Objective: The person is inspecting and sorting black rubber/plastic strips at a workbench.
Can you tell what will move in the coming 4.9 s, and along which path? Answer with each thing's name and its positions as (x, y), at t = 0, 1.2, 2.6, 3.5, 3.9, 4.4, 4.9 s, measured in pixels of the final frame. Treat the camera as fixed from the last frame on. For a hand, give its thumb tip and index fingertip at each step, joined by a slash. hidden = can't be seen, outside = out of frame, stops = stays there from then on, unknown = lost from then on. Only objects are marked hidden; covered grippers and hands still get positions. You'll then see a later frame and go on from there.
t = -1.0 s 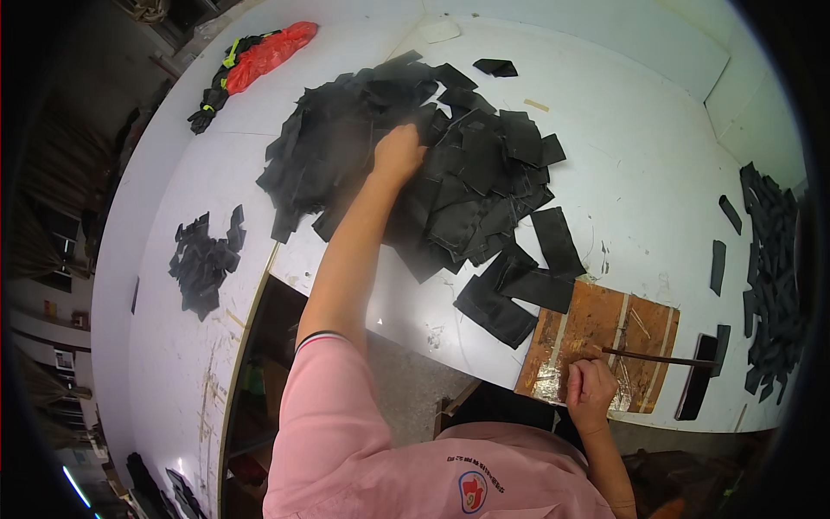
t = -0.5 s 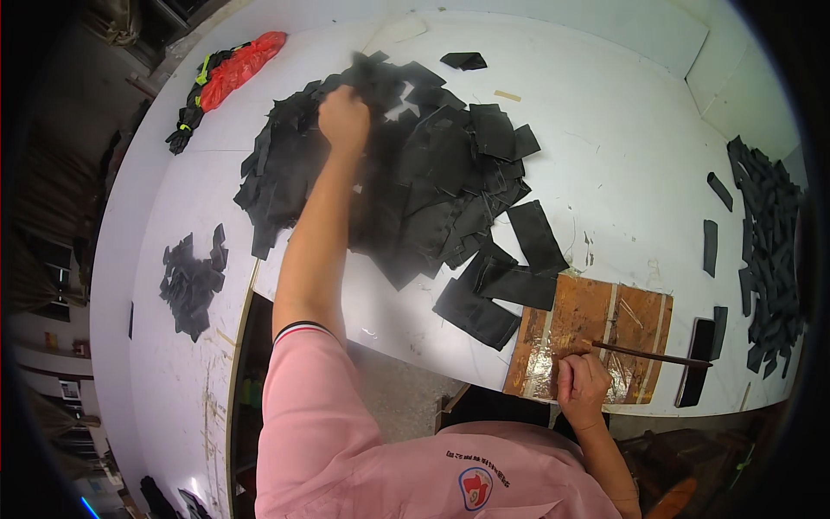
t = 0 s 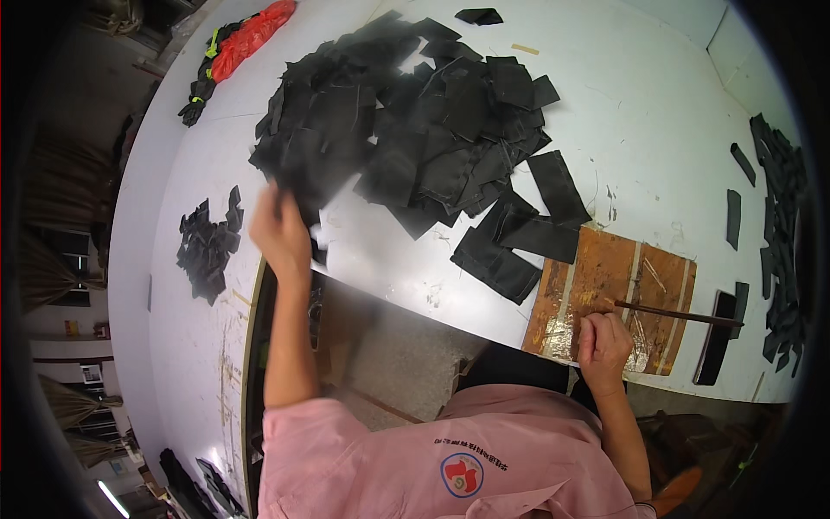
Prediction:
black fabric sleeve piece: (541, 237) (541, 237) (553, 245) (590, 379) (598, 407) (609, 337) (622, 292)
black fabric strip: hidden (377, 268) (367, 224) stops
left hand: (287, 192)/(287, 185) (369, 274)/(368, 267) (530, 247)/(528, 237) (572, 313)/(583, 299) (584, 372)/(585, 368) (590, 350)/(587, 351) (605, 339)/(608, 316)
right hand: (587, 322)/(591, 324) (592, 316)/(595, 319) (577, 336)/(583, 335) (585, 360)/(597, 359) (586, 386)/(594, 374) (610, 367)/(628, 351) (619, 343)/(623, 337)

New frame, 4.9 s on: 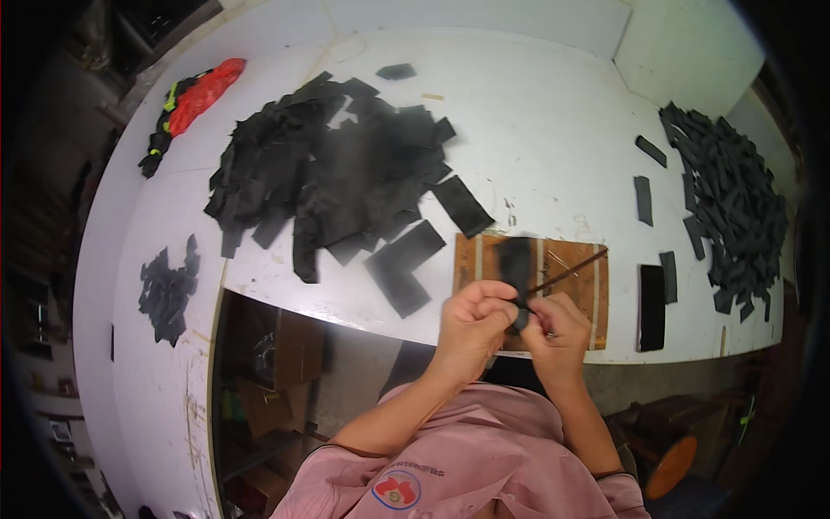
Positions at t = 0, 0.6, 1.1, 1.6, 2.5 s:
black fabric sleeve piece: (515, 272) (533, 301) (552, 306) (551, 264) (539, 257)
left hand: (508, 315)/(507, 295) (516, 319)/(522, 282) (547, 300)/(553, 288) (531, 244)/(556, 233) (534, 260)/(538, 248)
right hand: (530, 320)/(531, 313) (546, 307)/(539, 314) (570, 302)/(575, 303) (573, 253)/(570, 280) (551, 286)/(568, 268)

